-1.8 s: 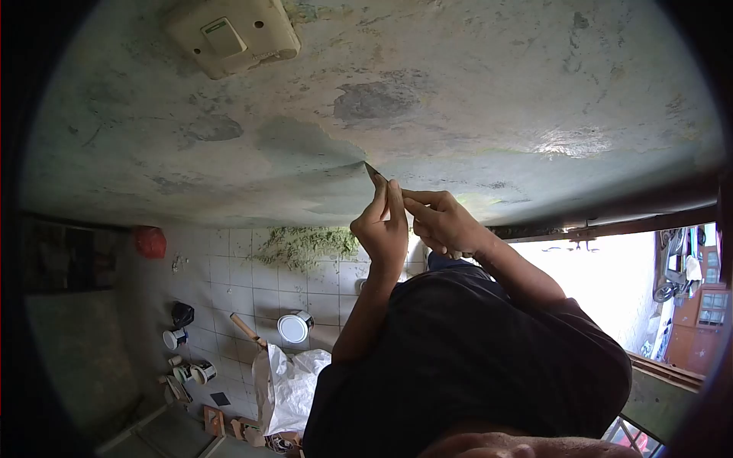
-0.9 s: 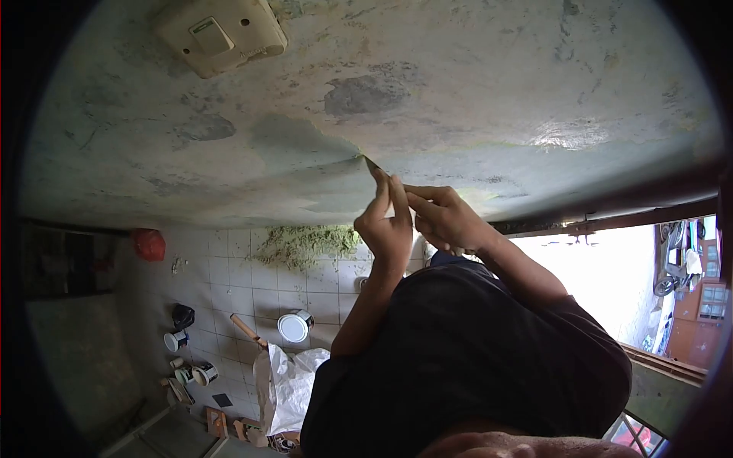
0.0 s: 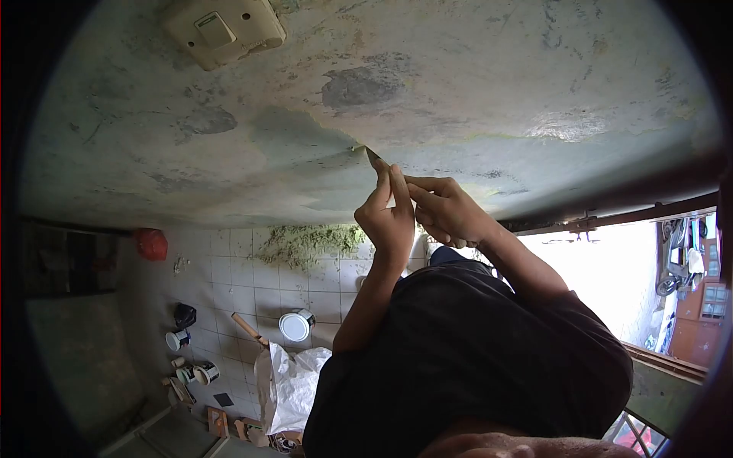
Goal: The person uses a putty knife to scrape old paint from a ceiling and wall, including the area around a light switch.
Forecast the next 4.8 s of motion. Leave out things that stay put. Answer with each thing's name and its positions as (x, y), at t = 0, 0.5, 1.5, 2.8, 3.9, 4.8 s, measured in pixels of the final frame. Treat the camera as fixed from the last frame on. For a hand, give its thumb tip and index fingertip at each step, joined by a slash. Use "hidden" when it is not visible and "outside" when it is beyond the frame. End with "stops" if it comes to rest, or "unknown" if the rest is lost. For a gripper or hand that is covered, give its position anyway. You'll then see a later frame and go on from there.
metal putty knife with wooden handle: (387, 165) (382, 165) (357, 155) (372, 159) (462, 204) (497, 210)
left hand: (395, 168)/(381, 156) (391, 171)/(379, 161) (374, 162)/(362, 155) (380, 166)/(371, 154) (452, 183)/(449, 191) (485, 203)/(481, 196)
right hand: (405, 184)/(389, 184) (406, 189)/(390, 186) (385, 178)/(369, 181) (397, 183)/(380, 184) (463, 239)/(459, 217) (496, 224)/(488, 216)

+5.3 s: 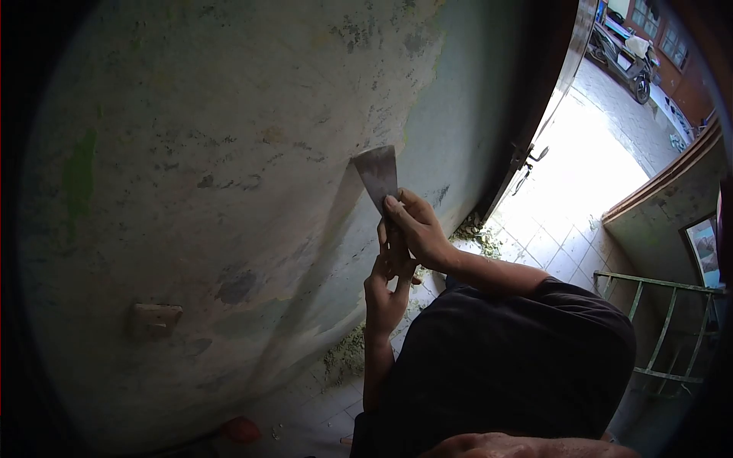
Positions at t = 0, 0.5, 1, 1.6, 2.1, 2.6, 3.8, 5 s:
metal putty knife with wooden handle: (386, 200) (423, 175) (416, 205) (391, 277) (396, 281) (367, 265) (341, 276) (355, 264)
left hand: (409, 261)/(401, 246) (411, 273)/(409, 262) (427, 277)/(434, 280) (397, 309)/(405, 316) (381, 308)/(393, 315) (370, 293)/(371, 298) (345, 301)/(343, 317) (359, 292)/(352, 305)
right hand: (385, 199)/(381, 213) (425, 170)/(416, 183) (420, 197)/(414, 211) (389, 270)/(391, 275) (394, 275)/(389, 284) (369, 247)/(365, 255) (343, 260)/(335, 278) (359, 244)/(348, 261)

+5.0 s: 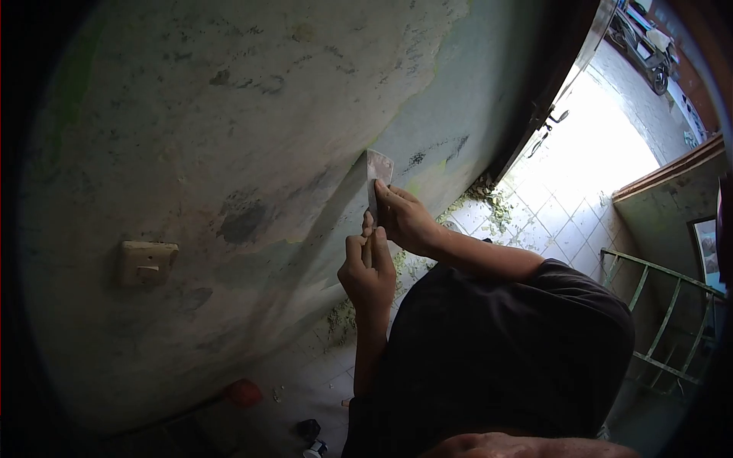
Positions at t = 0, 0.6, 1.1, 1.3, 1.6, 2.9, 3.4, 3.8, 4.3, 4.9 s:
metal putty knife with wooden handle: (377, 200) (408, 160) (443, 111) (443, 128) (440, 125) (462, 80) (408, 157) (402, 221) (354, 302) (339, 374)
left hand: (380, 231)/(372, 247) (415, 194)/(404, 208) (450, 151)/(435, 157) (457, 173)/(440, 173) (459, 172)/(443, 173) (467, 131)/(452, 133) (406, 190)/(412, 205) (387, 246)/(396, 251) (335, 306)/(346, 316) (314, 389)/(331, 377)
right hand: (382, 179)/(368, 197) (414, 141)/(399, 159) (451, 90)/(440, 110) (448, 104)/(441, 126) (448, 99)/(435, 121) (472, 53)/(455, 74) (412, 156)/(405, 179) (402, 231)/(407, 243) (372, 319)/(381, 314) (363, 380)/(346, 372)

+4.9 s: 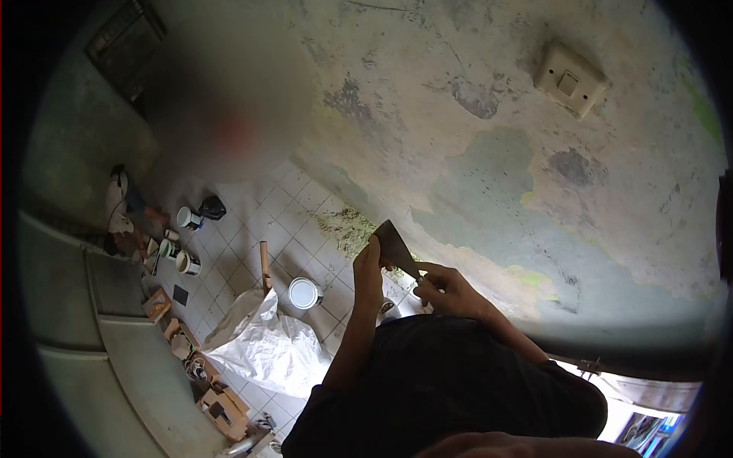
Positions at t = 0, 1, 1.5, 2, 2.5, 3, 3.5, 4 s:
metal putty knife with wooden handle: (407, 262) (488, 229) (529, 230) (528, 230) (532, 229) (525, 224) (521, 210) (532, 225)
left hand: (372, 237)/(391, 252) (484, 224)/(480, 202) (534, 236)/(525, 212) (532, 235)/(522, 217) (534, 236)/(527, 216) (528, 233)/(517, 216) (525, 217)/(513, 197) (534, 228)/(526, 209)
right hand: (418, 292)/(409, 269) (493, 255)/(487, 238) (535, 256)/(526, 243) (539, 254)/(526, 243) (541, 255)/(529, 241) (535, 252)/(521, 241) (533, 239)/(518, 227) (541, 252)/(528, 239)

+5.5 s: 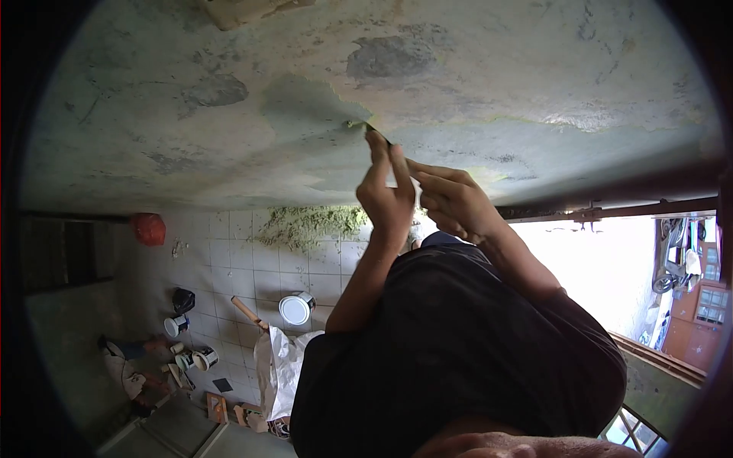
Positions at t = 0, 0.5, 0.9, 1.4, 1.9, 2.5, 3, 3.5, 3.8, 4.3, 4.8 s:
metal putty knife with wooden handle: (391, 144) (382, 141) (375, 140) (383, 142) (402, 143) (380, 142) (373, 142) (407, 150) (408, 148) (385, 139) (372, 142)
left hand: (398, 150)/(375, 133) (390, 148)/(369, 130) (382, 147)/(359, 129) (390, 148)/(370, 129) (404, 148)/(382, 126) (390, 145)/(367, 128) (383, 149)/(357, 130) (414, 153)/(388, 127) (418, 152)/(392, 127) (394, 142)/(369, 122) (383, 149)/(355, 127)
right hand: (427, 176)/(402, 166) (419, 174)/(394, 164) (411, 175)/(386, 164) (418, 176)/(394, 163) (430, 170)/(406, 161) (413, 169)/(390, 162) (407, 171)/(383, 164) (431, 169)/(409, 164) (433, 170)/(411, 162) (419, 169)/(396, 161) (401, 176)/(382, 160)

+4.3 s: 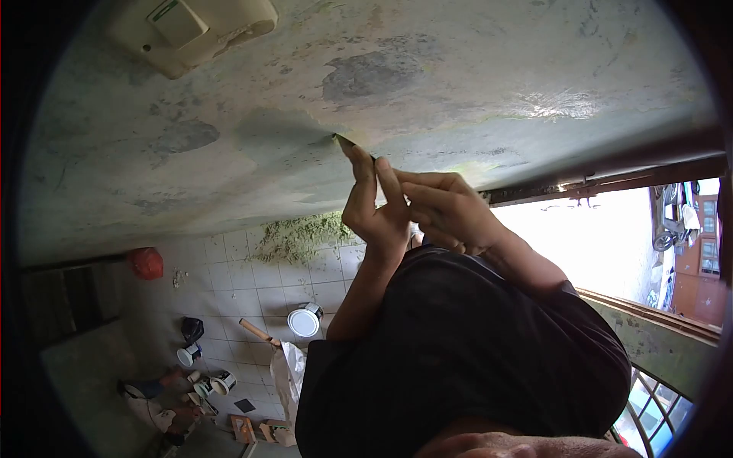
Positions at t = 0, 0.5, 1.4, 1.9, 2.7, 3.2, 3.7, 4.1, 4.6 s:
metal putty knife with wooden handle: (373, 159) (360, 164) (376, 160) (380, 161) (372, 159) (382, 159) (357, 155) (364, 158) (365, 152)
left hand: (384, 161)/(354, 142) (373, 169)/(340, 149) (388, 165)/(360, 146) (392, 166)/(361, 144) (386, 164)/(359, 146) (393, 162)/(365, 142) (367, 161)/(344, 143) (374, 162)/(348, 142) (380, 158)/(345, 137)
right hand: (414, 187)/(388, 180) (396, 198)/(373, 181) (414, 193)/(388, 183) (419, 195)/(393, 181) (412, 188)/(386, 178) (420, 190)/(395, 181) (402, 190)/(376, 183) (408, 188)/(378, 179) (418, 185)/(388, 176)

